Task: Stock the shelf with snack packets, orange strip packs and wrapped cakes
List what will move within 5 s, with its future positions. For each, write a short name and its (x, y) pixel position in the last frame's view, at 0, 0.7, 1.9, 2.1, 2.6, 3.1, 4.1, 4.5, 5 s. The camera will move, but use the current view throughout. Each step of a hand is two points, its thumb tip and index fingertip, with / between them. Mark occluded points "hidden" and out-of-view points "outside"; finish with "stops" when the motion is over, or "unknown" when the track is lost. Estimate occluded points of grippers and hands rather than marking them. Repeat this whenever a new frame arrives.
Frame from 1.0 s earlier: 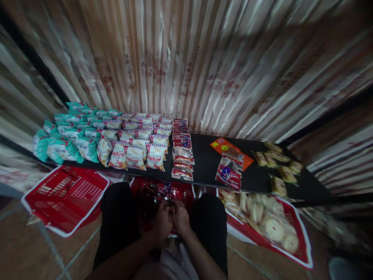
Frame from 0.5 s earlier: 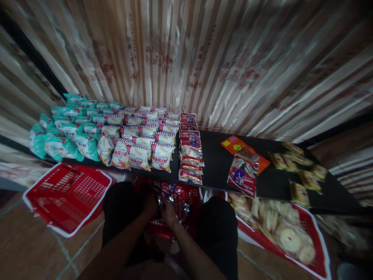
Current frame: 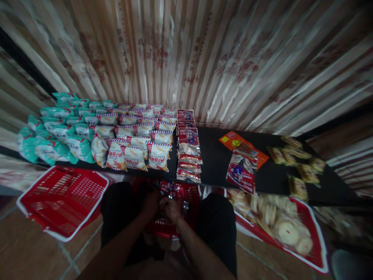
red and silver snack packet: (166, 204) (178, 204) (195, 201) (194, 197) (195, 167) (191, 156) (188, 150) (188, 151) (187, 154)
left hand: (157, 198)/(159, 197) (171, 194)/(172, 196) (189, 209)/(184, 193) (196, 191)/(189, 185) (194, 165)/(185, 153) (188, 167)/(188, 158) (188, 169)/(187, 157) (189, 167)/(189, 156) (190, 166)/(190, 157)
right hand: (161, 204)/(159, 205) (179, 216)/(178, 218) (214, 199)/(210, 183) (213, 196)/(208, 183) (209, 169)/(211, 158) (202, 149)/(205, 141) (198, 148)/(199, 142) (199, 152)/(199, 145) (201, 155)/(200, 147)

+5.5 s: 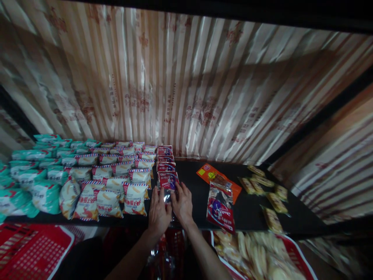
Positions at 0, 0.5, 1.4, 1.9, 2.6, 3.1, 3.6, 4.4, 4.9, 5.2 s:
red and silver snack packet: hidden hidden hidden hidden (150, 258) (150, 263) (147, 264) outside outside outside
left hand: (166, 203)/(162, 189) (163, 197)/(161, 186) (167, 201)/(167, 190) (154, 279)/(161, 266) unknown
right hand: (174, 192)/(176, 184) (170, 193)/(171, 184) (171, 198)/(172, 187) (157, 273)/(153, 253) (157, 243)/(154, 235) unknown

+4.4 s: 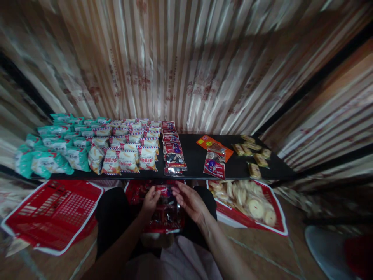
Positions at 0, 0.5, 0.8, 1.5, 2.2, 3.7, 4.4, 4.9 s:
red and silver snack packet: (166, 208) (174, 208) (182, 202) (195, 184) (183, 144) (170, 131) stops
left hand: (162, 190)/(162, 189) (169, 184)/(168, 190) (177, 186)/(177, 192) (188, 176)/(187, 183) (179, 145)/(174, 138) (174, 137)/(174, 133) (174, 138)/(170, 134) (174, 137)/(171, 134)
right hand: (178, 185)/(177, 184) (184, 188)/(182, 187) (191, 181)/(185, 182) (203, 177)/(199, 180) (187, 142)/(192, 139) (174, 130)/(174, 130) stops

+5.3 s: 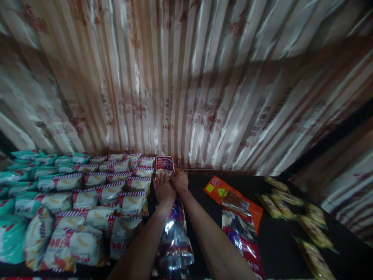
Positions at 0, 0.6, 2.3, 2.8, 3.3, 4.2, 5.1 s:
red and silver snack packet: hidden hidden outside outside outside outside (173, 203)
left hand: (169, 183)/(166, 175) (175, 204)/(177, 192) outside unknown
right hand: (174, 173)/(172, 170) (180, 189)/(175, 189) unknown

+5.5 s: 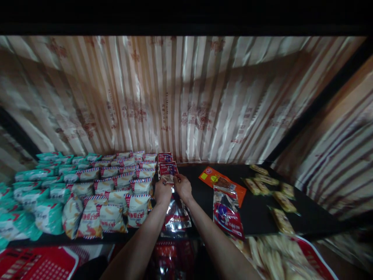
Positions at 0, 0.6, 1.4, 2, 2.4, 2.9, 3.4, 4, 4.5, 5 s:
left hand: (166, 185)/(166, 181) (166, 181)/(164, 179) (166, 182)/(165, 180) (164, 183)/(163, 179) (167, 185)/(164, 179) (168, 188)/(165, 181) (167, 189)/(164, 182) (172, 202)/(170, 190) (163, 275)/(169, 247) unknown
right hand: (177, 178)/(175, 177) (175, 177)/(172, 176) (178, 177)/(173, 176) (171, 174)/(168, 169) (165, 170)/(164, 166) (161, 171)/(161, 166) (160, 172)/(158, 165) (168, 177)/(164, 174) (163, 243)/(156, 236) outside

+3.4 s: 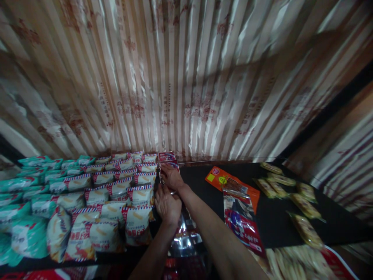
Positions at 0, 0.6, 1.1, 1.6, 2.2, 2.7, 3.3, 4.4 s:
left hand: (171, 196)/(166, 187) (177, 215)/(174, 198) outside/(176, 271) unknown
right hand: (162, 175)/(159, 167) (172, 183)/(166, 179) (169, 270)/(160, 258) outside outside unknown

